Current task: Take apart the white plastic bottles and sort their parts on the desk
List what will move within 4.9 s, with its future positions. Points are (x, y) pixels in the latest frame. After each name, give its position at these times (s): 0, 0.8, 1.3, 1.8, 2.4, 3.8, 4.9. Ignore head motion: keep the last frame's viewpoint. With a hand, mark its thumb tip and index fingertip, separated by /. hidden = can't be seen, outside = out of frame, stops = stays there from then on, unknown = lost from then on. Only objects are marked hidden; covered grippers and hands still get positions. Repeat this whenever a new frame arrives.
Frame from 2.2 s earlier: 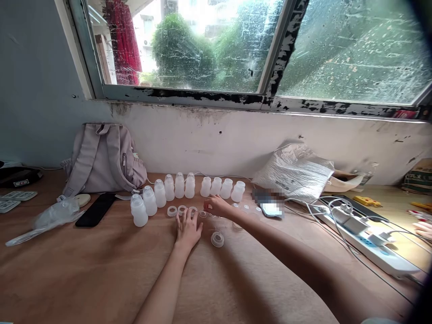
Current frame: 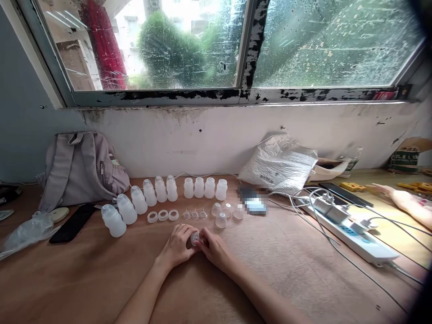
white plastic bottle body: (172, 191) (172, 191) (172, 191) (172, 191) (172, 191) (201, 248) (209, 258)
white screw ring: (195, 239) (149, 232) (148, 228) (150, 227) hidden (150, 226) (150, 226)
clear bottle nipple: (196, 238) (192, 232) (189, 220) stops
clear dome cap: (170, 180) (170, 180) (170, 180) (170, 180) (170, 180) (203, 232) (231, 243)
white screw ring: hidden hidden hidden hidden hidden (203, 235) (224, 246)
clear bottle nipple: hidden hidden hidden hidden hidden (203, 230) (229, 242)
left hand: (199, 244)/(200, 234) (151, 235)/(150, 224) (148, 231)/(147, 220) (147, 232)/(147, 221) (170, 200)/(168, 187) (207, 251)/(200, 225) (215, 268)/(222, 250)
right hand: (197, 241)/(200, 241) (191, 235)/(191, 231) (190, 222)/(187, 220) (190, 224)/(187, 218) (223, 233)/(220, 230) (226, 229)/(222, 225) (232, 230)/(231, 246)

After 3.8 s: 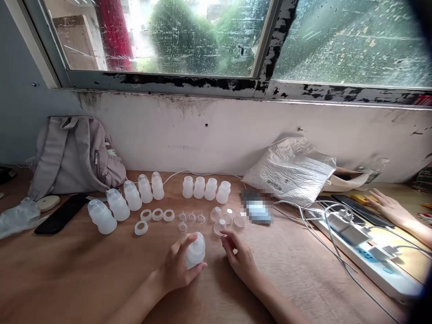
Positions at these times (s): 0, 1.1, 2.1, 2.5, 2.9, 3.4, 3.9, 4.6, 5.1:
white plastic bottle body: (194, 256) (202, 273) (191, 269) (203, 258) (201, 270) (201, 270) (200, 270) (175, 189) (176, 184)
clear dome cap: (198, 240) (229, 257) (231, 228) stops
white screw ring: (198, 245) (221, 262) (209, 252) (216, 247) (216, 251) (217, 249) (221, 246) (218, 250) (217, 257)
clear bottle nipple: (198, 238) (228, 259) (216, 246) (222, 243) (221, 246) (223, 242) (227, 239) (223, 246) (218, 251)
left hand: (200, 263)/(195, 234) (208, 290)/(218, 266) (196, 265)/(206, 260) (202, 267)/(204, 239) (207, 271)/(209, 267) (203, 266)/(210, 272) (200, 253)/(209, 268) (177, 195)/(171, 185) (179, 190)/(173, 180)
right hand: (225, 239)/(220, 233) (232, 245)/(229, 262) (236, 229)/(237, 219) unknown

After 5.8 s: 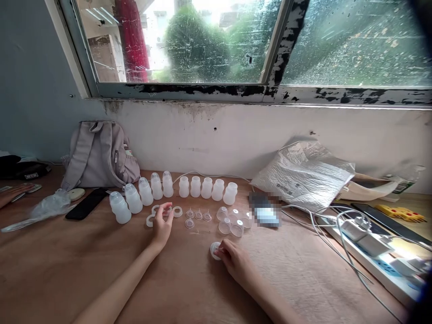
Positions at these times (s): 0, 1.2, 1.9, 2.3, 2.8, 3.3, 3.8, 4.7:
white plastic bottle body: (167, 187) (167, 187) (167, 187) (167, 187) (167, 187) (167, 187) (177, 220) (191, 257)
white screw ring: (216, 250) (166, 221) stops
clear bottle nipple: (218, 248) (201, 224) stops
clear dome cap: (167, 176) (167, 176) (167, 176) (167, 176) (167, 176) (167, 176) (193, 219) (215, 242)
white screw ring: hidden hidden hidden hidden hidden hidden (183, 220) (208, 245)
clear bottle nipple: hidden hidden hidden hidden hidden hidden (189, 219) (214, 242)
left hand: (172, 211)/(173, 206) (170, 226)/(169, 217) (168, 224)/(168, 209) (169, 224)/(169, 211) (164, 214)/(164, 207) (159, 210)/(160, 203) (175, 226)/(173, 211) (193, 261)/(198, 269)
right hand: (217, 250)/(223, 257) (201, 228)/(200, 220) (199, 224)/(198, 223) (190, 193)/(191, 188) (183, 185)/(181, 178) (164, 179)/(165, 170) (184, 215)/(186, 211) (217, 231)/(222, 247)

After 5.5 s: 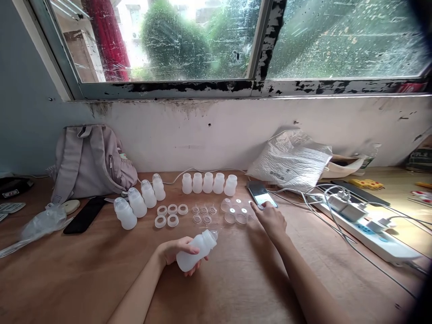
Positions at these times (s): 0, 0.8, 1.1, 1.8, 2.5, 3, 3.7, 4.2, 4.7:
white plastic bottle body: (192, 253) (202, 232) (205, 240) (198, 243) (198, 229) (178, 201) (176, 184) stops
white screw ring: (209, 238) (210, 223) (216, 230) (208, 222) (221, 217) (215, 225) (208, 238) (206, 235) (204, 233)
clear bottle nipple: (215, 235) (214, 219) (220, 226) (213, 214) (226, 215) (220, 221) (209, 234) (207, 232) (205, 231)
left hand: (198, 252)/(206, 259) (207, 239)/(202, 228) (212, 246)/(209, 230) (202, 235)/(212, 240) (193, 219)/(205, 221) (182, 204)/(176, 201) (180, 189)/(169, 181) (194, 219)/(197, 209) (204, 243)/(209, 228)
right hand: (252, 202)/(260, 207) (233, 208)/(230, 213) (210, 223)/(218, 232) (222, 214)/(219, 215) (230, 209)/(228, 208) (222, 215)/(220, 214) (207, 236)/(207, 233) (206, 234)/(209, 233) (202, 236)/(211, 236)

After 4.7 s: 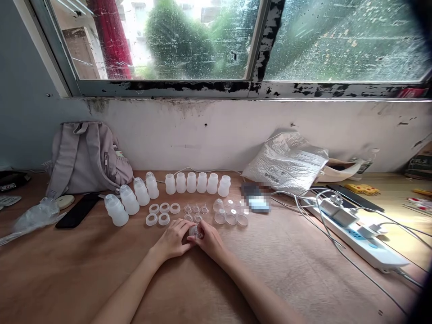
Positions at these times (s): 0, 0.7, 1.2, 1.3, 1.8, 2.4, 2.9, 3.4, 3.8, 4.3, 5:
white plastic bottle body: (153, 188) (153, 188) (153, 188) (153, 188) (153, 188) (155, 187) (187, 217) (187, 242) (194, 243) (163, 216) (161, 210)
clear bottle nipple: (188, 218) (188, 218) (188, 218) (188, 218) (188, 218) (188, 218) (188, 218) (188, 218) (191, 226) (195, 239) (188, 219)
white screw ring: (193, 232) (179, 224) (175, 219) stops
clear bottle nipple: (194, 230) (210, 220) (207, 217) stops
clear dome cap: (150, 177) (150, 177) (150, 177) (150, 177) (150, 177) hidden hidden hidden (199, 228) (152, 198) (161, 196)
white screw ring with clear nipple: hidden hidden hidden hidden hidden hidden hidden hidden (198, 230) (154, 201) (160, 199)
left hand: (192, 242)/(198, 227) (183, 229)/(177, 221) (178, 224)/(174, 215) (177, 223)/(174, 214) (171, 208)/(171, 203) (159, 177)/(159, 174) (189, 218)/(194, 208) (186, 229)/(194, 216) (200, 248)/(198, 225) (170, 214)/(162, 206) (167, 214)/(161, 206)
right hand: (191, 234)/(200, 235) (212, 221)/(210, 215) (210, 220)/(207, 211) (210, 221)/(208, 211) (210, 221)/(212, 206) (212, 222)/(211, 209) (209, 222)/(208, 210) (209, 223)/(207, 212) (200, 229)/(199, 229) (196, 237)/(192, 238) (188, 218)/(187, 210)

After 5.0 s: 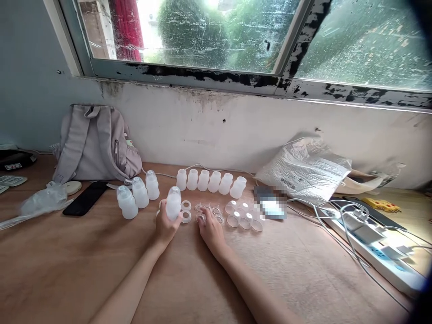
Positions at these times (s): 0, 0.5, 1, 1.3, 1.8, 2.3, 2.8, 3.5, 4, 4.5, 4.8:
white plastic bottle body: (173, 207) (196, 236) (201, 260) (192, 265) (187, 238) (196, 241) (200, 265) (195, 259) (197, 256) (177, 200) (170, 181)
clear dome cap: (175, 193) (204, 215) (221, 230) (261, 211) (242, 235) stops
white screw ring with clear nipple: (174, 195) (203, 220) (217, 236) (212, 245) (195, 214) (205, 226) (219, 240) (213, 236) (216, 232) (216, 228) (207, 244)
left hand: (181, 213)/(174, 203) (207, 241)/(205, 227) (212, 262)/(219, 256) (197, 265)/(213, 264) (193, 228)/(201, 225) (211, 248)/(209, 232) (212, 270)/(219, 264) (205, 255)/(215, 255) (209, 249)/(216, 246) unknown
right hand: (201, 218)/(200, 209) (209, 213)/(205, 210) (221, 222)/(224, 236) (270, 202)/(258, 207) (235, 231)/(241, 224) (206, 227)/(210, 228) (210, 236)/(218, 244) (222, 224)/(222, 230) (226, 221)/(221, 222) (225, 222)/(220, 222) (209, 239)/(205, 240)

